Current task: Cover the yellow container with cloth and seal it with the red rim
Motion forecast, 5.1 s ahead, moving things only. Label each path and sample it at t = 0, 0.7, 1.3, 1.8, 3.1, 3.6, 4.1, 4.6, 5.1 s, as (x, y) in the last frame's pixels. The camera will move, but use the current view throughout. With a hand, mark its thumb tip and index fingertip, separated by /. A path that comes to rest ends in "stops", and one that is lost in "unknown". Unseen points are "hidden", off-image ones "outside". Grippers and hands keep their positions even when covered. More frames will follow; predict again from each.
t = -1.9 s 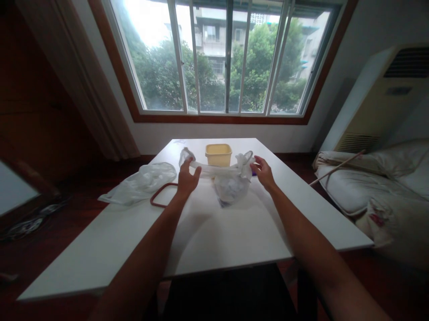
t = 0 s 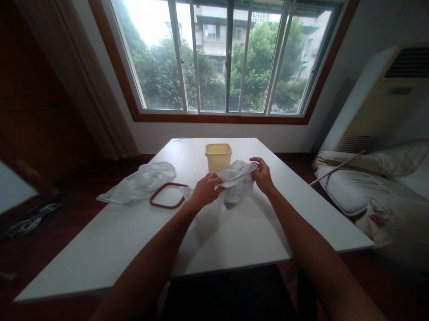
white mesh cloth bag: (236, 181) (236, 189) (253, 175) (256, 171) (231, 187) (226, 178) (226, 178) (224, 175) (216, 168)
yellow container: (219, 157) (219, 157) (219, 157) (226, 158) (235, 171) (219, 165) (227, 179) stops
left hand: (222, 187)/(223, 186) (229, 186)/(237, 178) (215, 163)/(206, 150) (220, 167)/(215, 155) (225, 184)/(223, 167) (216, 175)/(213, 168) (206, 172)/(206, 168) (211, 170)/(209, 171) (182, 161)/(183, 161)
right hand: (249, 168)/(250, 161) (234, 187)/(232, 184) (258, 167)/(258, 168) (263, 164)/(263, 164) (233, 180)/(234, 177) (253, 166)/(254, 157) (260, 163)/(254, 159) (238, 177)/(239, 165) (245, 170)/(243, 169)

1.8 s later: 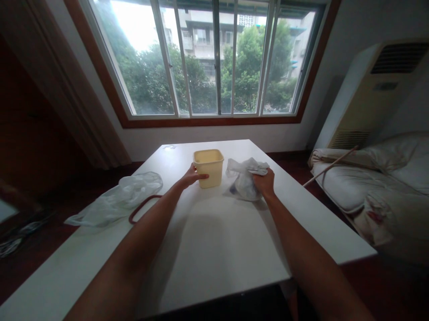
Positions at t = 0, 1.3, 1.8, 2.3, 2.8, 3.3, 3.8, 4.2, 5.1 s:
white mesh cloth bag: (245, 178) (215, 202) (210, 191) (210, 191) (205, 189) (196, 182) (210, 184) (209, 188) (212, 195)
yellow container: (208, 169) (209, 189) (189, 184) (193, 206) stops
left hand: (208, 175)/(204, 162) (212, 195)/(210, 176) (202, 186)/(199, 177) (190, 184)/(192, 178) (193, 183)/(192, 183) (160, 175)/(161, 174) (174, 196)/(179, 202) (186, 184)/(187, 188) (192, 181)/(200, 181)
right hand: (254, 170)/(253, 170) (219, 192)/(221, 188) (241, 174)/(242, 163) (248, 170)/(243, 166) (225, 188)/(225, 174) (233, 179)/(230, 178) (243, 182)/(241, 182) (244, 174)/(239, 172) (237, 172)/(230, 170)

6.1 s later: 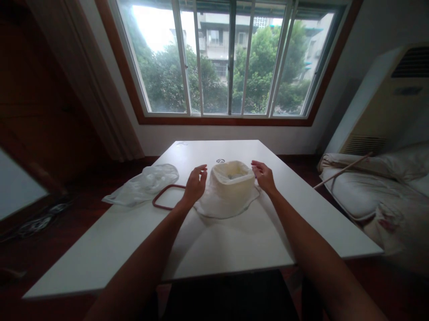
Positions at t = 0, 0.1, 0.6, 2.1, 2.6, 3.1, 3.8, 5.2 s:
white mesh cloth bag: (229, 190) (229, 190) (228, 188) hidden (228, 181) stops
yellow container: (233, 183) (233, 183) (231, 180) hidden (231, 173) stops
red rim: (172, 198) (172, 198) (172, 198) (172, 198) (170, 197) (191, 172) (233, 162) (233, 154)
left hand: (207, 173)/(208, 167) (212, 176)/(208, 161) (230, 198)/(213, 168) (209, 189)/(202, 176) (191, 192)/(184, 195) (202, 176)/(199, 176) (221, 181)/(224, 179) (226, 185)/(219, 164)
right hand: (252, 167)/(250, 162) (254, 167)/(249, 159) (237, 197)/(231, 178) unknown

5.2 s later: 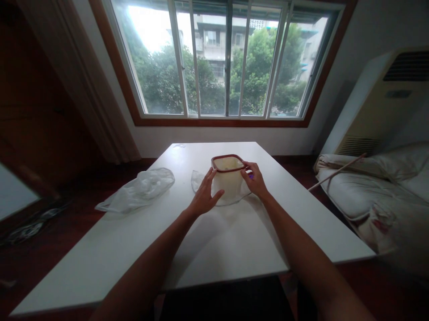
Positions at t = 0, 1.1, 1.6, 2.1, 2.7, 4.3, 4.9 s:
white mesh cloth bag: (224, 185) (224, 185) (224, 185) (224, 185) (224, 185) (206, 186) (179, 174)
yellow container: (228, 177) (228, 177) (228, 177) (228, 177) (228, 177) (211, 179) (175, 168)
red rim: (229, 163) (228, 160) (227, 163) (228, 167) (229, 166) (210, 165) (174, 157)
left hand: (222, 191)/(216, 170) (222, 189)/(217, 168) (221, 187)/(215, 167) (222, 189)/(217, 171) (222, 166)/(221, 158) (177, 189)/(166, 188) (179, 191)/(176, 189)
right hand: (243, 171)/(242, 162) (243, 175)/(243, 164) (244, 174)/(243, 164) (243, 173)/(242, 168) (236, 162)/(235, 155) (211, 191)/(219, 172) (183, 179)/(191, 174)

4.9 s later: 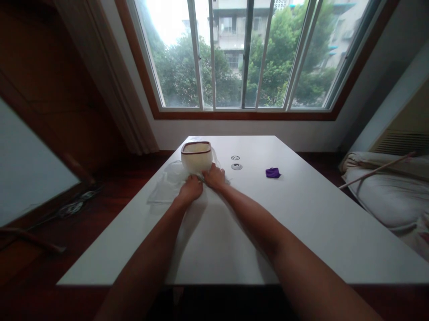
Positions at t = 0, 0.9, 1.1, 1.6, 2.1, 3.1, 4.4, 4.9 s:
white mesh cloth bag: (200, 164) (200, 164) (200, 164) (200, 164) (200, 164) (200, 164) (214, 164) (245, 177)
yellow container: (197, 158) (192, 158) (192, 158) (192, 158) (192, 158) (192, 158) (211, 155) (254, 170)
red rim: (196, 147) (190, 146) (190, 146) (190, 146) (190, 146) (190, 146) (211, 146) (257, 168)
small purple cloth: (273, 173) (272, 171) (271, 171) (243, 177) (193, 165) (180, 180) stops
left hand: (200, 182)/(197, 179) (220, 181)/(216, 176) (219, 179)/(215, 173) (236, 182)/(233, 172) (197, 167)/(193, 165) (232, 188)/(228, 191) (217, 158)/(218, 157) (253, 188)/(257, 184)

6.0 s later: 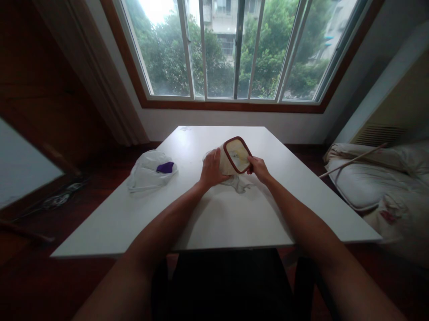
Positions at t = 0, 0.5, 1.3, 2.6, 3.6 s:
red rim: (238, 155) (238, 154) (236, 151) (237, 150) (255, 138)
right hand: (248, 155)/(248, 164) (251, 154)/(252, 154) (238, 164)/(239, 167) (244, 161)/(242, 163) (265, 148)/(262, 151)

